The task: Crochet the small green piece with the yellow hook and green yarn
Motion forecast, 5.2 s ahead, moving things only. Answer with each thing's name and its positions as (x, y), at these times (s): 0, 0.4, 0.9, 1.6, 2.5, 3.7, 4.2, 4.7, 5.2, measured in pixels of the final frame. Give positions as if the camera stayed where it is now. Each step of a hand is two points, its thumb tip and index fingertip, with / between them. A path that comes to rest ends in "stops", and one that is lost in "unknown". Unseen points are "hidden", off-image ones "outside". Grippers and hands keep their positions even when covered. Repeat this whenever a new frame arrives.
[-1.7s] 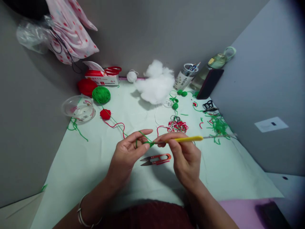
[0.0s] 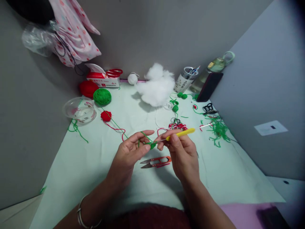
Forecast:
yellow crochet hook: (182, 134) (163, 171) (187, 149) (174, 139) hidden (135, 166) (138, 162) (135, 163) (127, 171)
small green crochet piece: (152, 146) (152, 146) (152, 147) (149, 150) hidden (124, 155) (125, 151) (122, 151) (118, 155)
green yarn ball: (102, 97) (102, 97) (102, 97) (102, 97) (103, 102) (130, 108) (136, 104) (112, 98) (105, 86)
left hand: (152, 143)/(153, 132) (155, 143)/(152, 130) (156, 144)/(154, 130) (155, 148)/(153, 138) unknown
right hand: (172, 134)/(163, 138) (156, 152)/(147, 146) (164, 143)/(156, 144) (166, 138)/(158, 141) (159, 179)/(148, 173) (128, 112)/(127, 103) (137, 106)/(140, 101) (129, 65)/(127, 78) unknown

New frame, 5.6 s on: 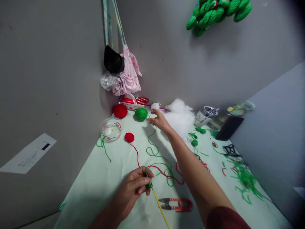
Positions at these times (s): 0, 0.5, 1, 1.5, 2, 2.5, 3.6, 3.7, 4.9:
yellow crochet hook: (160, 207) (158, 201) (158, 210) (158, 205) (157, 206) (191, 217) (214, 189) (213, 188) (224, 204)
small green crochet piece: (149, 185) (148, 182) (149, 184) (149, 182) (147, 180) (165, 190) (185, 186) (184, 186) (183, 185)
green yarn ball: (141, 114) (145, 119) (151, 122) (151, 122) (151, 124) (147, 131) stops
left hand: (153, 179)/(152, 178) (151, 176)/(152, 175) (152, 177)/(151, 176) (151, 177)/(151, 174) (149, 175)/(149, 172) (168, 182)/(163, 176) (192, 189)/(180, 163) (192, 189)/(181, 164) (187, 182)/(184, 169)
right hand: (148, 119)/(147, 113) (154, 96)/(154, 98) unknown

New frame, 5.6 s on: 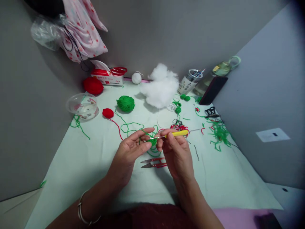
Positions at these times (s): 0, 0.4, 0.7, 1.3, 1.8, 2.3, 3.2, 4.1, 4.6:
yellow crochet hook: (178, 134) (187, 136) (185, 137) (179, 139) (173, 135) (174, 136) (186, 137) (186, 146) (193, 142)
right hand: (168, 132)/(162, 135) (173, 136)/(165, 140) (171, 136)/(164, 137) (157, 142)/(160, 141) (160, 140)/(160, 138) (162, 137)/(159, 137) (172, 136)/(165, 141) (168, 141)/(162, 142) (171, 141)/(165, 140)

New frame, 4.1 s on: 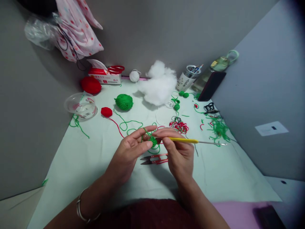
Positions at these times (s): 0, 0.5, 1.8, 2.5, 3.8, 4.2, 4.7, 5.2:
yellow crochet hook: (183, 141) (189, 136) (182, 141) (182, 137) (183, 158) (184, 134) (182, 166) (182, 150)
left hand: (155, 140)/(156, 127) (153, 137)/(153, 127) (152, 140)/(151, 125) (153, 141)/(153, 127) (154, 139)/(155, 130) (153, 141)/(154, 129) (152, 141)/(149, 125) (152, 144)/(149, 126)
right hand: (165, 136)/(158, 137) (168, 136)/(162, 135) (165, 138)/(157, 139) (164, 135)/(157, 136) (162, 143)/(155, 139) (167, 133)/(161, 135) (159, 149)/(149, 146) (160, 146)/(151, 145)

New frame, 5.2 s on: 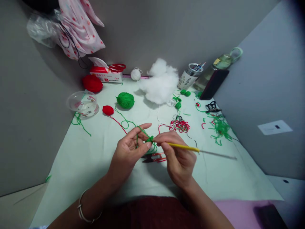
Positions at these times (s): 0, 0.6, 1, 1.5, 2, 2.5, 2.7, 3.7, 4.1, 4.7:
yellow crochet hook: (184, 148) (185, 145) (192, 136) (185, 131) (189, 152) (180, 160) (197, 138) (192, 161) (188, 153) (171, 133)
small green crochet piece: (150, 141) (153, 142) (151, 141) (151, 142) (152, 138) (153, 137) (156, 142) (158, 143) (154, 140) (152, 136)
left hand: (153, 141)/(150, 124) (156, 143)/(155, 127) (153, 138)/(157, 127) (152, 140)/(152, 127) (155, 135)/(157, 125) (159, 135)/(158, 125) (159, 137)/(158, 126) (160, 138)/(161, 128) (161, 140)/(157, 123) (159, 137)/(160, 127)
right hand: (161, 144)/(153, 142) (161, 140)/(154, 139) (171, 136)/(163, 136) (171, 132)/(162, 136) (167, 141)/(158, 138) (166, 143)/(158, 138) (175, 136)/(168, 137) (171, 144)/(162, 141) (164, 142)/(157, 139) (157, 131)/(151, 134)

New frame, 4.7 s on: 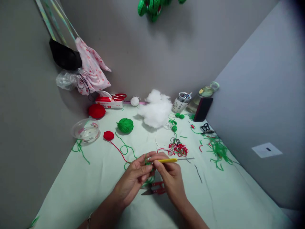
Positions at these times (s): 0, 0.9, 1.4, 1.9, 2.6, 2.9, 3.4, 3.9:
yellow crochet hook: (167, 161) (157, 159) (156, 160) (157, 159) (176, 169) (184, 164) (181, 162) (170, 218)
small green crochet piece: (149, 165) (144, 166) (143, 167) (143, 167) (150, 175) (149, 177) (149, 177) (148, 173)
left hand: (156, 166)/(157, 155) (147, 165)/(150, 158) (146, 167)/(149, 158) (146, 166)/(150, 159) (152, 170)/(150, 151) (150, 173)/(152, 158) (151, 172)/(151, 157) (152, 173)/(147, 153)
right hand: (154, 160)/(149, 162) (146, 160)/(142, 163) (145, 160)/(142, 164) (144, 160)/(140, 163) (159, 166)/(153, 166) (171, 164)/(164, 168) (168, 162)/(161, 166) (153, 183)/(143, 178)

